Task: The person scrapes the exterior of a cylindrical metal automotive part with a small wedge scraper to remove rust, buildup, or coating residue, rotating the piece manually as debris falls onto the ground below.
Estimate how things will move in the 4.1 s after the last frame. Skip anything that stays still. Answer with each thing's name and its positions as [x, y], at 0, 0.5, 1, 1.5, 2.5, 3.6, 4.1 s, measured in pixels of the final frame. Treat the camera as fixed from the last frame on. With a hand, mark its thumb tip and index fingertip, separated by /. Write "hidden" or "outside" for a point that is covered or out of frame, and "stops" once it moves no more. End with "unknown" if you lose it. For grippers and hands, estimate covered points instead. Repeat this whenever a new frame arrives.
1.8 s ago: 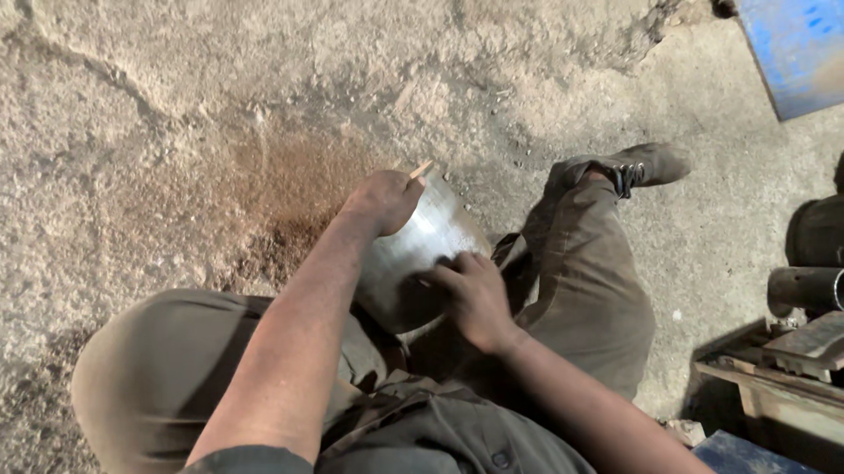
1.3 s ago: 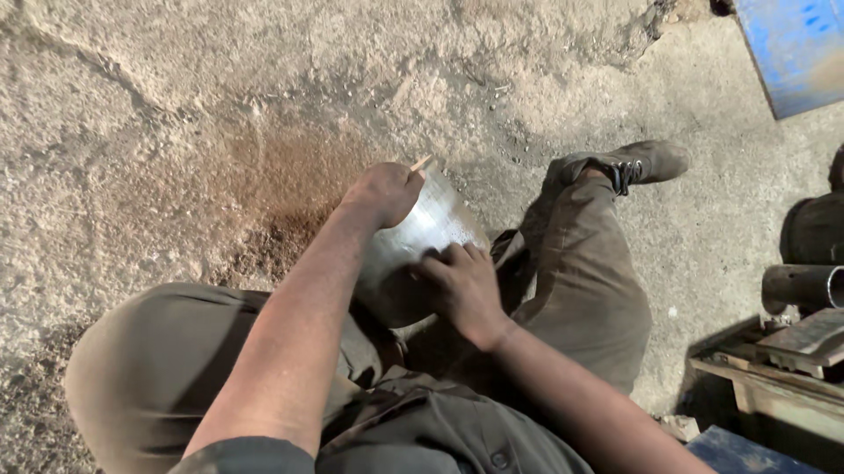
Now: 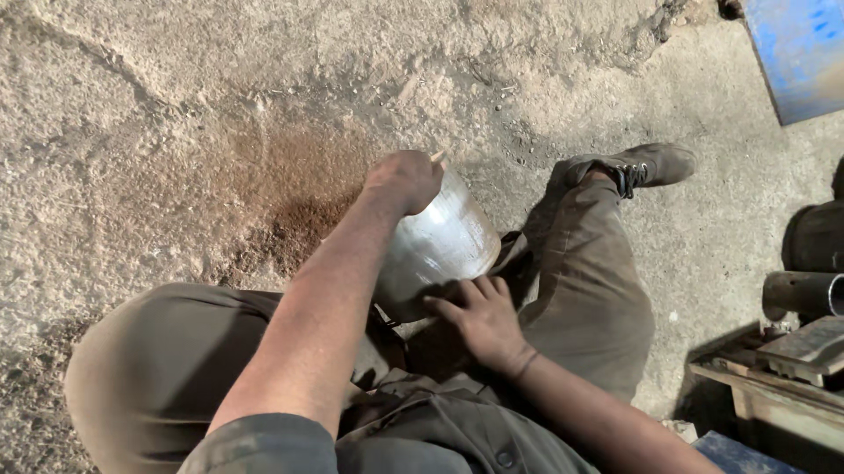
cylindrical metal part: [429, 244] [427, 244] [426, 242] [426, 244] [425, 241] [416, 241] [407, 241]
right hand: [446, 307]/[419, 289] [445, 303]/[415, 285] [442, 306]/[415, 285] [443, 306]/[417, 284] [453, 294]/[429, 277] [433, 264]/[414, 252] [423, 260]/[412, 247]

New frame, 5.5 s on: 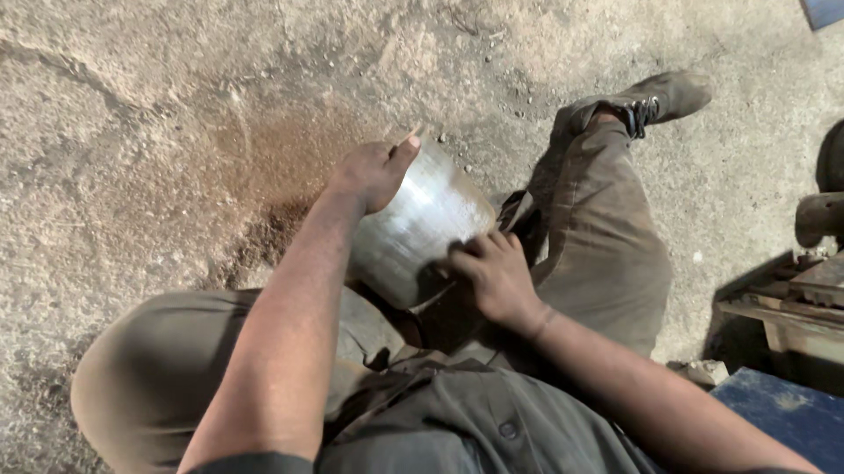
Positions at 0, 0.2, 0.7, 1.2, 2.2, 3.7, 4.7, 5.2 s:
small dark scraper: hidden hidden hidden hidden [394, 215] [427, 225] [432, 252] [466, 236]
left hand: [411, 144]/[391, 181] [412, 144]/[392, 161] [411, 143]/[393, 161] [409, 143]/[396, 166] [409, 144]/[397, 168] [416, 147]/[399, 165] [420, 145]/[397, 171] [419, 147]/[405, 168]
right hand: [455, 277]/[433, 260] [410, 241]/[394, 226] [418, 239]/[401, 223] [416, 238]/[395, 221] [424, 234]/[406, 214] [436, 243]/[432, 224] [456, 267]/[431, 246] [474, 249]/[472, 238]

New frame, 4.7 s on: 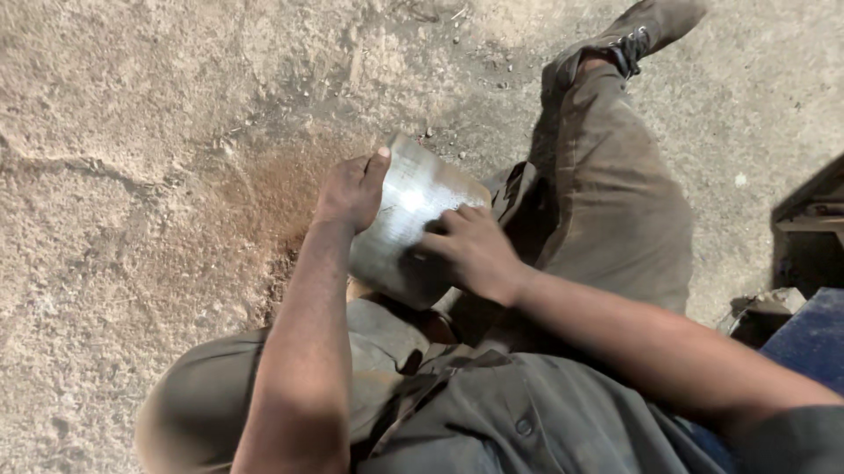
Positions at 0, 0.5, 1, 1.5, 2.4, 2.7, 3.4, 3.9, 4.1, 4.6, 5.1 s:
cylindrical metal part: [407, 222] [412, 222] [424, 218] [427, 218] [427, 216] [427, 219] [421, 215] [419, 216] [417, 215] [418, 213] [422, 219]
small dark scraper: [422, 250] [454, 225] [510, 183] [499, 169] [487, 167] [506, 181] [495, 192] [491, 198] [476, 202] [476, 207] [471, 238]
right hand: [450, 259]/[419, 245] [465, 236]/[460, 225] [481, 192]/[493, 198] [487, 166]/[496, 173] [488, 152]/[493, 159] [498, 178]/[502, 174] [484, 209]/[500, 173] [481, 212]/[493, 177] [472, 224]/[477, 187] [468, 239]/[472, 213] [447, 283]/[457, 226]

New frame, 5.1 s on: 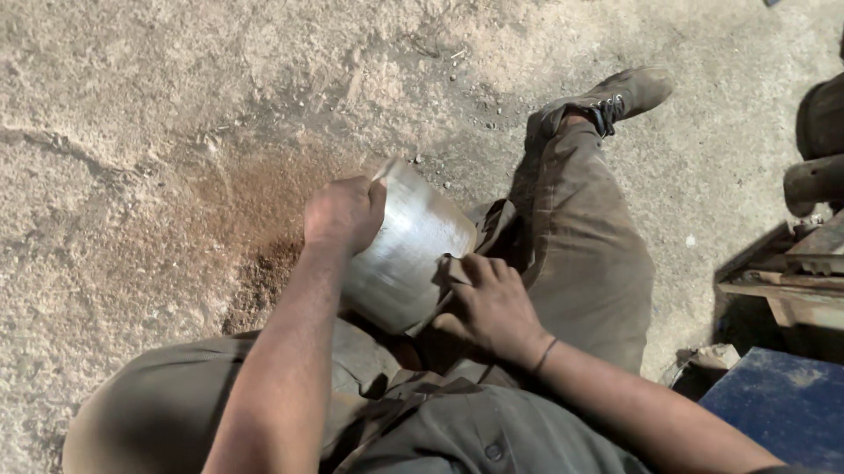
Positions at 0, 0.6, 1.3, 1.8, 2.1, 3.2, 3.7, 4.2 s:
small dark scraper: [454, 270] [425, 230] [454, 288] [447, 281] [436, 269] [445, 290] [423, 291] [411, 294]
left hand: [376, 183]/[364, 209] [383, 184]/[368, 209] [380, 182]/[365, 216] [378, 183]/[367, 209] [374, 180]/[367, 205] [378, 185]/[368, 211] [379, 179]/[373, 192] [380, 187]/[374, 200]
right hand: [427, 312]/[441, 256] [412, 295]/[427, 237] [429, 338]/[439, 273] [427, 333]/[432, 263] [423, 329]/[426, 264] [436, 343]/[433, 283] [419, 342]/[420, 290] [417, 346]/[418, 302]

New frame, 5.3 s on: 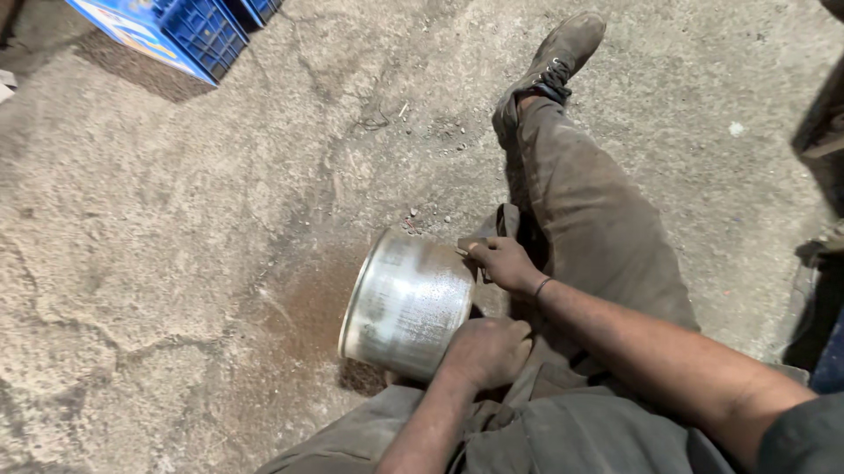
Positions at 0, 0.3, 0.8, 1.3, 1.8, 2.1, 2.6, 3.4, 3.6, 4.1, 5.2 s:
cylindrical metal part: [407, 305] [390, 301] [368, 308] [366, 294] [347, 373] [370, 372] [354, 351] [360, 339] stops
small dark scraper: [471, 246] [454, 247] [427, 253] [417, 268] [407, 283] [402, 291] [394, 299] [382, 324] [389, 307] [381, 334] [376, 325]
left hand: [519, 340]/[512, 330] [436, 307]/[431, 287] [408, 332]/[383, 300] [419, 340]/[409, 322] [356, 290]/[343, 281] [343, 288]/[340, 286] [321, 292]/[327, 298] [327, 285]/[326, 303] [324, 282]/[325, 304] stops
right hand: [467, 246]/[465, 256] [450, 254]/[449, 245] [426, 265]/[431, 253] [421, 235]/[418, 219] [399, 303]/[406, 281] [403, 295]/[398, 289] [403, 310]/[394, 305] [400, 336]/[377, 322] [401, 318]/[382, 287] [397, 337]/[379, 328] [391, 334]/[378, 318]

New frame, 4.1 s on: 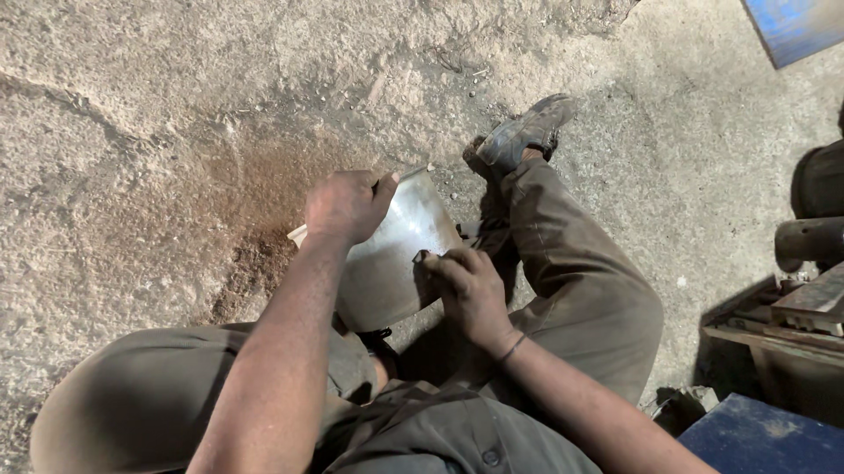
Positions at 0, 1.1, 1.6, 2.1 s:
small dark scraper: [425, 261] [424, 251] [422, 270] [429, 277]

